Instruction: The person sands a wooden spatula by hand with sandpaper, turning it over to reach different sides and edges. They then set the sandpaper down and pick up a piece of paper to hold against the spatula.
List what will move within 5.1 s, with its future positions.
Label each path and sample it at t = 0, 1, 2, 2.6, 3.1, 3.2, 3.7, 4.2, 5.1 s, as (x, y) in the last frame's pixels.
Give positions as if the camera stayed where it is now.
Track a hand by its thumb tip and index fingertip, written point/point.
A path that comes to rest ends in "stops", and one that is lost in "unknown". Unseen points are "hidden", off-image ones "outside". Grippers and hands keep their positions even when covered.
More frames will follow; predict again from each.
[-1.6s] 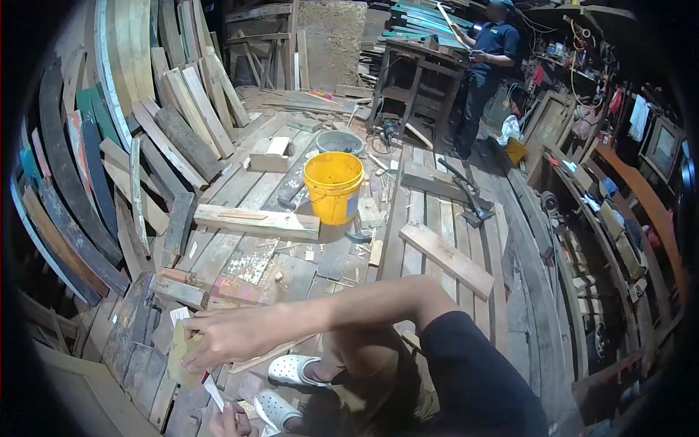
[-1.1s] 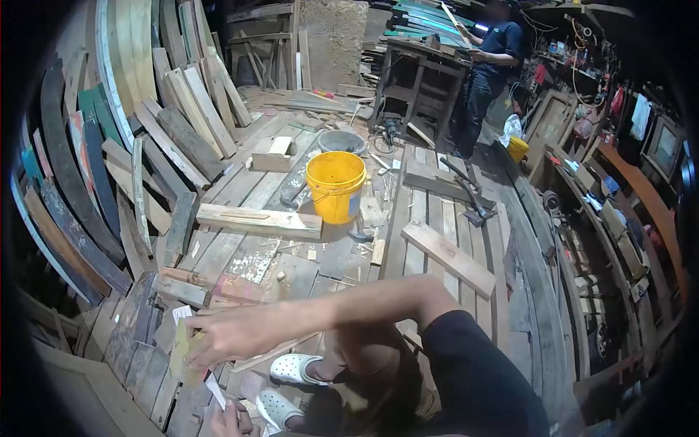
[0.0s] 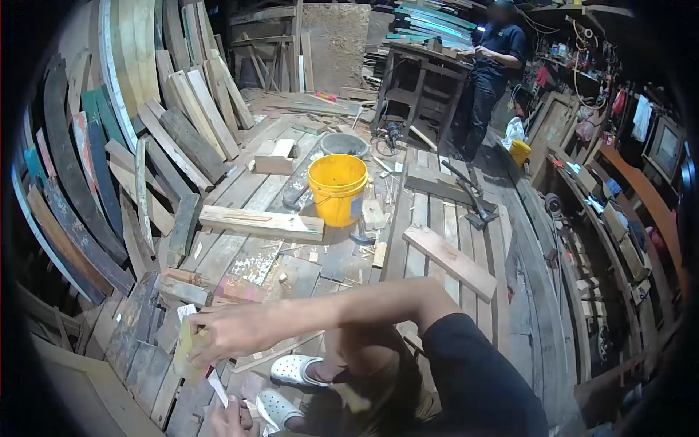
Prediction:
pale wooden spatula: (222, 395) (220, 395) (219, 395) (212, 384) (209, 387) (210, 392) (217, 392) stops
yellow-green sandpaper sheet: (188, 351) (186, 351) (188, 351) (184, 344) (173, 323) (183, 356) (191, 365) stops
left hand: (234, 397)/(241, 405) (232, 397)/(238, 406) (229, 399)/(235, 411) (215, 390)/(227, 397) (215, 397)/(228, 403) (211, 397)/(225, 402) (219, 396)/(238, 402) (220, 396)/(240, 404) (223, 392)/(236, 395)
right hand: (219, 368)/(203, 364) (220, 371)/(202, 368) (216, 369)/(202, 371) (209, 363)/(197, 361) (204, 347)/(183, 345) (209, 366)/(192, 364) (223, 367)/(199, 369) (214, 345)/(184, 341) (219, 360)/(205, 361)

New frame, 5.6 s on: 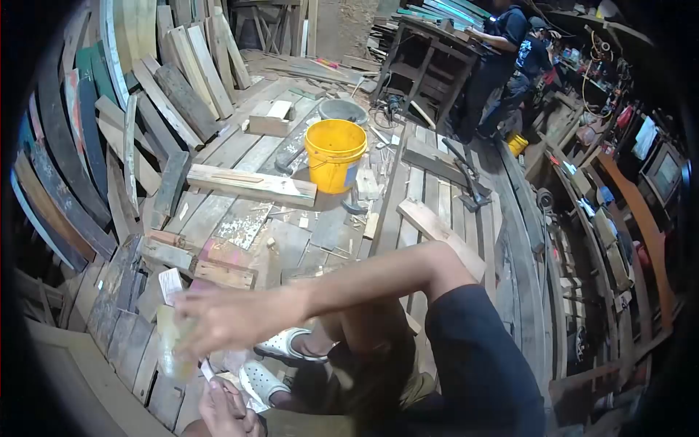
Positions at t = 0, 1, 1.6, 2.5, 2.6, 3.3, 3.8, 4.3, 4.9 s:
yellow-green sandpaper sheet: (175, 342) (174, 333) (173, 283) (175, 315) (174, 297) (177, 334) (176, 350) (182, 368) (169, 325)
left hand: (218, 382)/(230, 380) (211, 381)/(222, 379) (216, 378)/(230, 383) (225, 380)/(241, 389) (220, 381)/(237, 392) (227, 383)/(246, 397) (208, 382)/(230, 391) (213, 383)/(237, 394) (216, 383)/(230, 388)
right hand: (207, 356)/(189, 361) (201, 329)/(183, 330) (197, 304)/(180, 303) (206, 325)/(195, 327) (202, 322)/(185, 325) (206, 339)/(192, 344) (206, 343)/(182, 349) (206, 363)/(178, 347) (203, 340)/(186, 339)

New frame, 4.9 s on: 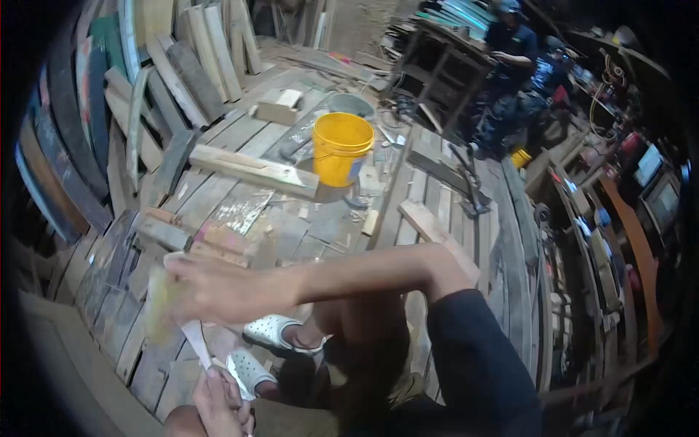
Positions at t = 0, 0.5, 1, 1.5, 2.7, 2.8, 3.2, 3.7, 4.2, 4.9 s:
pale wooden spatula: (206, 361) (198, 365) (203, 363) (212, 368) (198, 359) (195, 361) (194, 362) (197, 358) (196, 364) (181, 363)
yellow-green sandpaper sheet: (164, 304) (167, 332) (176, 333) (181, 346) (161, 316) (158, 314) (153, 275) (159, 264) (145, 275) (152, 307)
left hand: (209, 368)/(223, 375) (205, 355)/(224, 368) (209, 370)/(230, 380) (213, 370)/(233, 383) (202, 368)/(225, 382) (199, 368)/(221, 382) (201, 371)/(224, 385) (201, 373)/(209, 370) (206, 377)/(215, 378) (195, 375)/(205, 379)
right hand: (199, 322)/(181, 319) (204, 347)/(189, 350) (214, 329)/(191, 341) (206, 317)/(178, 326) (192, 320)/(170, 318) (188, 319)/(167, 317) (192, 305)/(170, 308) (185, 289)/(171, 284) (175, 303)/(157, 303) (185, 331)/(169, 334)

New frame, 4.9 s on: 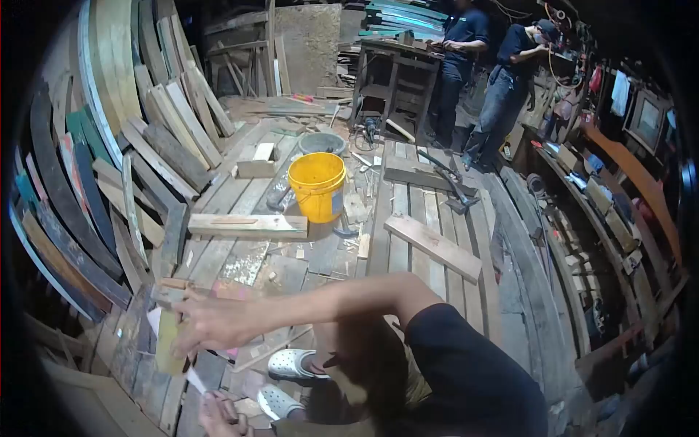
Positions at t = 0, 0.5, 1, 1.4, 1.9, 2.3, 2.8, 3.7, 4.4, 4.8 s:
pale wooden spatula: (201, 387) (212, 389) (213, 390) (216, 394) (218, 390) stops
yellow-green sandpaper sheet: (170, 341) (170, 339) (169, 333) (181, 354) (172, 337) (172, 326) (174, 316) (185, 344) (185, 348) (196, 370)
right hand: (196, 356)/(185, 359) (195, 355)/(191, 357) (192, 347)/(183, 349) (207, 363)/(198, 366) (194, 352)/(184, 353) (200, 344)/(187, 344) (201, 337)/(188, 335) (212, 348)/(203, 350) (216, 355)/(209, 357) (209, 352)/(200, 354)

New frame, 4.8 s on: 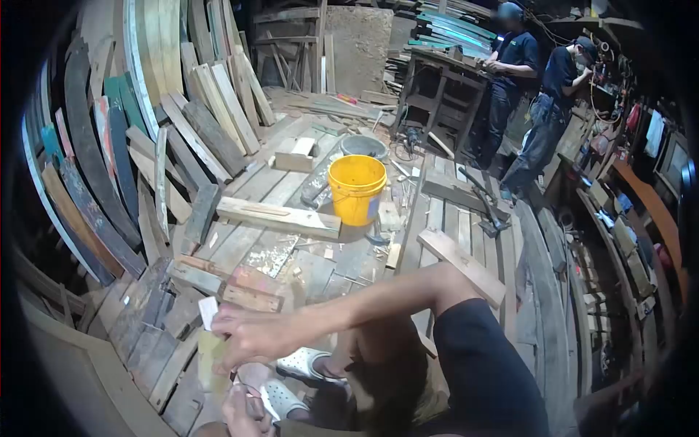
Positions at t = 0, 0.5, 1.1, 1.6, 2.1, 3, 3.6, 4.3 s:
pale wooden spatula: (235, 380) (231, 380) (235, 378) (235, 379) (235, 378) (229, 379) (224, 385) (215, 381)
yellow-green sandpaper sheet: (212, 361) (206, 353) (190, 307) (197, 325) (208, 351) (201, 340) (204, 359) (191, 307)
left hand: (232, 387)/(248, 391) (234, 386)/(249, 395) (239, 385)/(259, 395) (237, 386)/(260, 395) (238, 385)/(259, 391) (237, 387)/(250, 389) (233, 393)/(239, 391) (223, 394)/(228, 397)
right hand: (230, 343)/(219, 344) (239, 358)/(221, 361) (245, 374)/(228, 382) (221, 323)/(207, 328) (236, 342)/(217, 351) (229, 351)/(214, 352) (226, 355)/(216, 357) (210, 328)/(206, 329)

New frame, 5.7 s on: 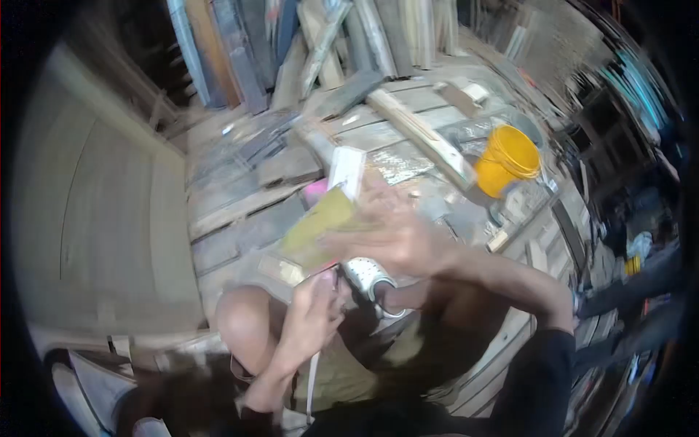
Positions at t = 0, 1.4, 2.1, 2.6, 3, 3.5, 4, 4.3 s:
yellow-green sandpaper sheet: (319, 228) (332, 164) (319, 201) (352, 151) (312, 240) (322, 215) (319, 234) (320, 198)
right hand: (360, 233)/(337, 220) (358, 195)/(345, 184) (360, 224)/(339, 217) (372, 200)/(356, 175) (357, 254)/(330, 255) (357, 227)/(335, 218) (362, 228)/(346, 233) (357, 208)/(339, 201)

